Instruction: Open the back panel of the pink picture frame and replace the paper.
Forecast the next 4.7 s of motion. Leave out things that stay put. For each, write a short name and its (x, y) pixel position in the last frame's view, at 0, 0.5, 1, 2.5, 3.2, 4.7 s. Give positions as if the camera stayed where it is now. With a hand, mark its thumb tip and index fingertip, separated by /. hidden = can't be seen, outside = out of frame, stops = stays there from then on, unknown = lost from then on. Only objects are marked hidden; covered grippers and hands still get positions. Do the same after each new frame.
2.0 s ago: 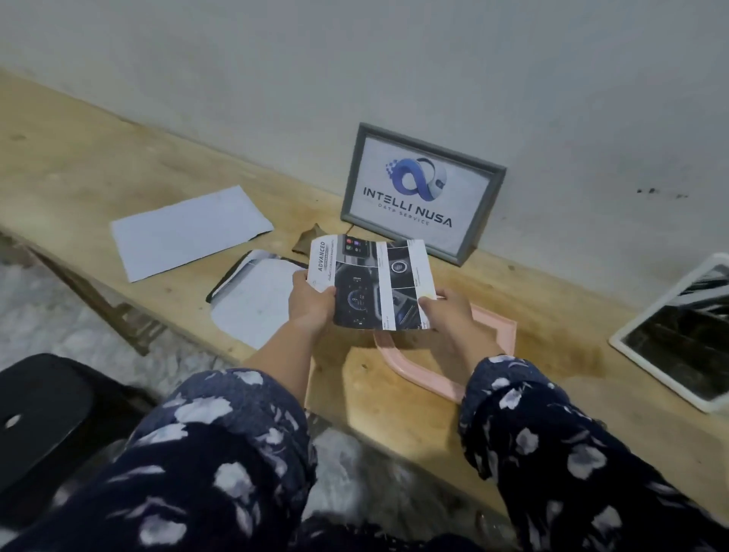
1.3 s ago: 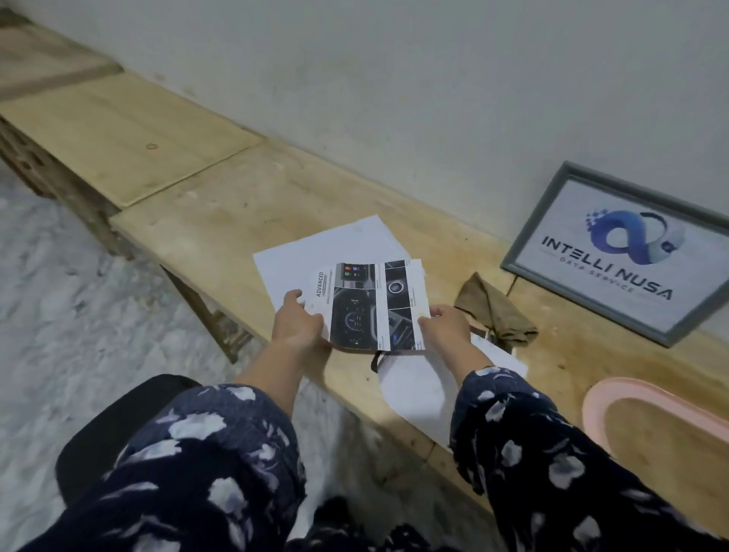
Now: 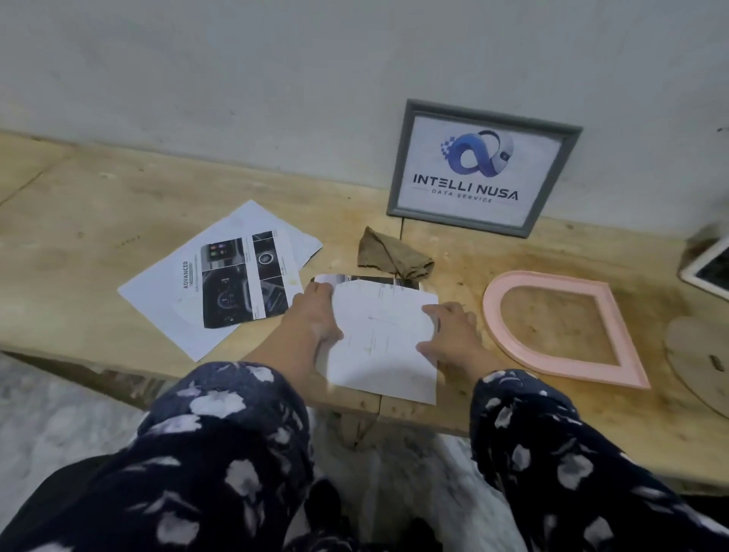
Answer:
pickup truck picture with white back: (379, 338) (380, 340) (380, 343) (558, 327) (562, 322) (587, 376)
brown arched backing panel: (700, 362) (700, 362) (700, 362) (700, 362) (698, 374) (528, 306)
left hand: (339, 336)/(329, 297) (339, 334)/(326, 287) (339, 334)/(320, 292) (537, 339)/(510, 307) (639, 326)/(629, 301) (556, 336)/(516, 288)
right hand: (425, 346)/(424, 307) (422, 345)/(426, 302) (422, 346)/(449, 296) (603, 339)/(604, 316) (722, 355)/(721, 339) (656, 360)/(649, 315)

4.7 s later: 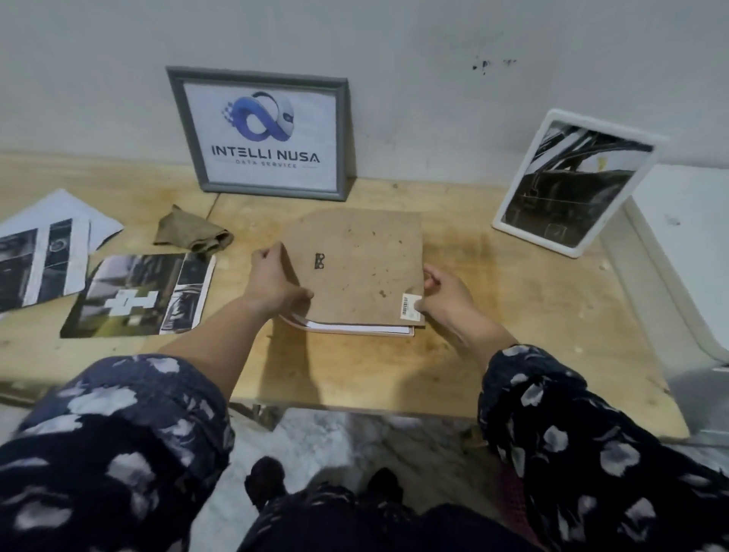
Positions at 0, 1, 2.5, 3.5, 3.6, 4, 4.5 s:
pickup truck picture with white back: (359, 329) hidden hidden hidden hidden hidden (296, 201)
pink arched picture frame: (345, 331) (345, 331) (345, 331) (345, 331) (345, 331) (342, 265) (327, 211)
brown arched backing panel: (353, 269) (350, 284) (352, 296) (352, 286) (354, 288) (353, 259) hidden
left hand: (314, 292)/(282, 249) (305, 307)/(280, 261) (305, 309)/(323, 241) (294, 313)/(311, 258) (294, 316)/(311, 260) (260, 241)/(248, 230) (251, 192)/(279, 217)
right hand: (419, 306)/(423, 263) (404, 318)/(412, 287) (375, 306)/(352, 241) (333, 324)/(327, 321) (327, 338)/(330, 337) (325, 281)/(315, 269) (380, 184)/(362, 187)

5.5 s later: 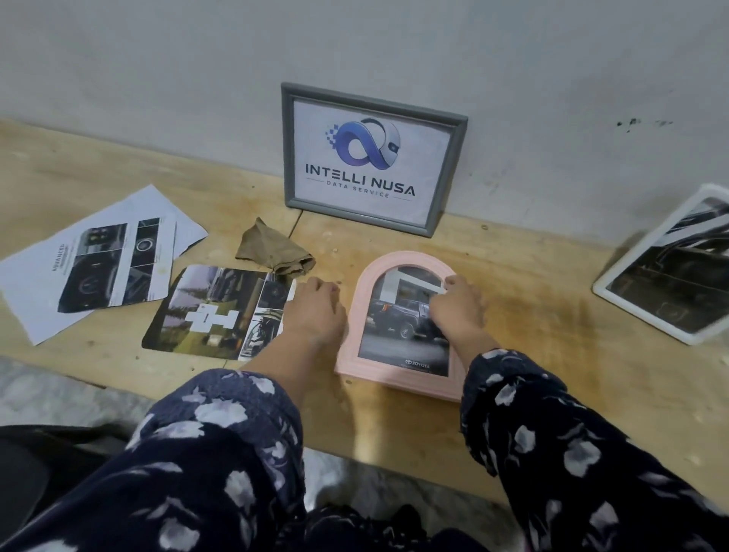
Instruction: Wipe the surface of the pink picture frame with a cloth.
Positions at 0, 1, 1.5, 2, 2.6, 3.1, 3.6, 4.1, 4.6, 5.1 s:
brown cloth: (273, 249) (300, 237) (397, 246) (350, 282) (424, 297) (416, 260) (388, 310) (411, 329) (422, 286) (420, 288)
left hand: (339, 300)/(335, 286) (318, 314)/(318, 284) (360, 378)/(339, 314) (358, 370)/(334, 306) (367, 375)/(345, 306) (376, 371)/(358, 318) (376, 372)/(362, 314) (377, 375)/(368, 323) (412, 344)/(385, 275) (391, 387)/(393, 287)
right hand: (440, 301)/(445, 280) (300, 230)/(317, 222) (406, 258)/(398, 225) (366, 289)/(352, 276) (421, 287)/(420, 272) (428, 272)/(419, 244) (405, 324)/(387, 315) (432, 329)/(404, 323) (442, 292)/(420, 277) (442, 299)/(434, 284)

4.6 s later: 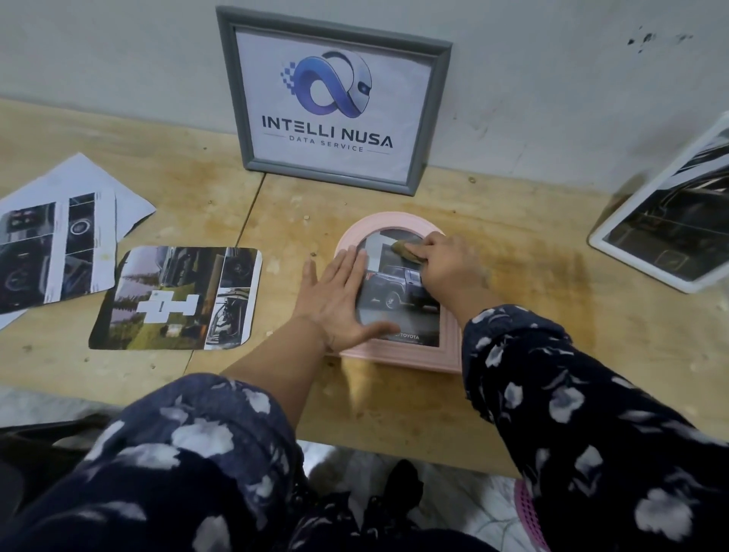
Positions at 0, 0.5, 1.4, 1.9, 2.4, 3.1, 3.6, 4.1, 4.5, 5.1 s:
brown cloth: (408, 252) (406, 255) (433, 247) (427, 318) (497, 291) (451, 240) (464, 306) (463, 317) (472, 373) (488, 325)
left hand: (400, 320)/(365, 243) (379, 366)/(376, 255) (374, 366)/(371, 258) (376, 369)/(371, 261) (439, 330)/(426, 246) (420, 340)/(419, 251) (421, 341)/(418, 252) (434, 361)/(409, 286) (446, 361)/(413, 285) (355, 265)/(317, 250)
right hand: (430, 257)/(404, 241) (430, 265)/(421, 249) (449, 256)/(423, 245) (445, 321)/(411, 311) (502, 281)/(490, 253) (466, 251)/(443, 233) (482, 310)/(455, 296) (487, 327)/(456, 307) (480, 382)/(460, 368) (504, 311)/(495, 288)

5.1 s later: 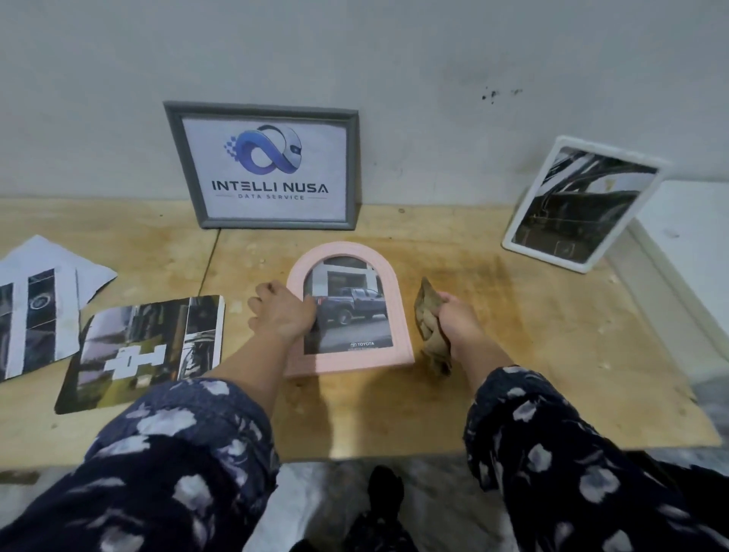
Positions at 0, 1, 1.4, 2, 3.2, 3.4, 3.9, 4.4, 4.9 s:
pickup truck picture with white back: (347, 305) (359, 223) (365, 232) (410, 215) (306, 147) (243, 155) (88, 163) outside outside
pink arched picture frame: (347, 310) (357, 223) (361, 230) (405, 214) (306, 153) (247, 161) (102, 170) outside (11, 194)
brown cloth: (432, 323) (410, 143) (353, 147) (467, 137) (396, 230) (364, 219) (204, 243) (92, 278) (170, 266)
left hand: (310, 292)/(275, 285) (316, 197)/(314, 184) (334, 194)/(335, 178) (340, 251)/(344, 245) (259, 235)/(250, 221) (168, 183)/(190, 196) (57, 220)/(76, 231) outside outside
right hand: (441, 308)/(432, 292) (416, 153)/(401, 137) (381, 155)/(345, 130) (494, 151)/(460, 123) (381, 204)/(384, 183) (336, 185)/(335, 161) (212, 191)/(219, 155) (75, 248)/(56, 214) (151, 244)/(143, 242)

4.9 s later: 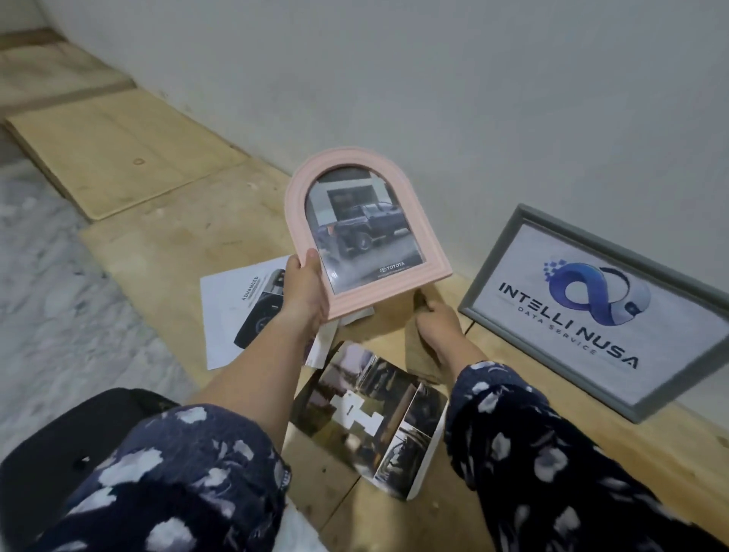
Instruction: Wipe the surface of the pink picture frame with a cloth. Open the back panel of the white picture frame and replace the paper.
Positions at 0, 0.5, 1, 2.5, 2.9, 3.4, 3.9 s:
pickup truck picture with white back: (360, 228) (379, 257) (682, 390) outside stops
pink arched picture frame: (362, 232) (381, 261) (667, 385) outside stops
brown cloth: (420, 341) (403, 341) stops
left hand: (309, 249)/(316, 255) (321, 270)/(331, 276) (570, 358)/(564, 350) outside outside outside outside
right hand: (421, 317)/(412, 305) (485, 293)/(472, 292) outside outside outside outside outside

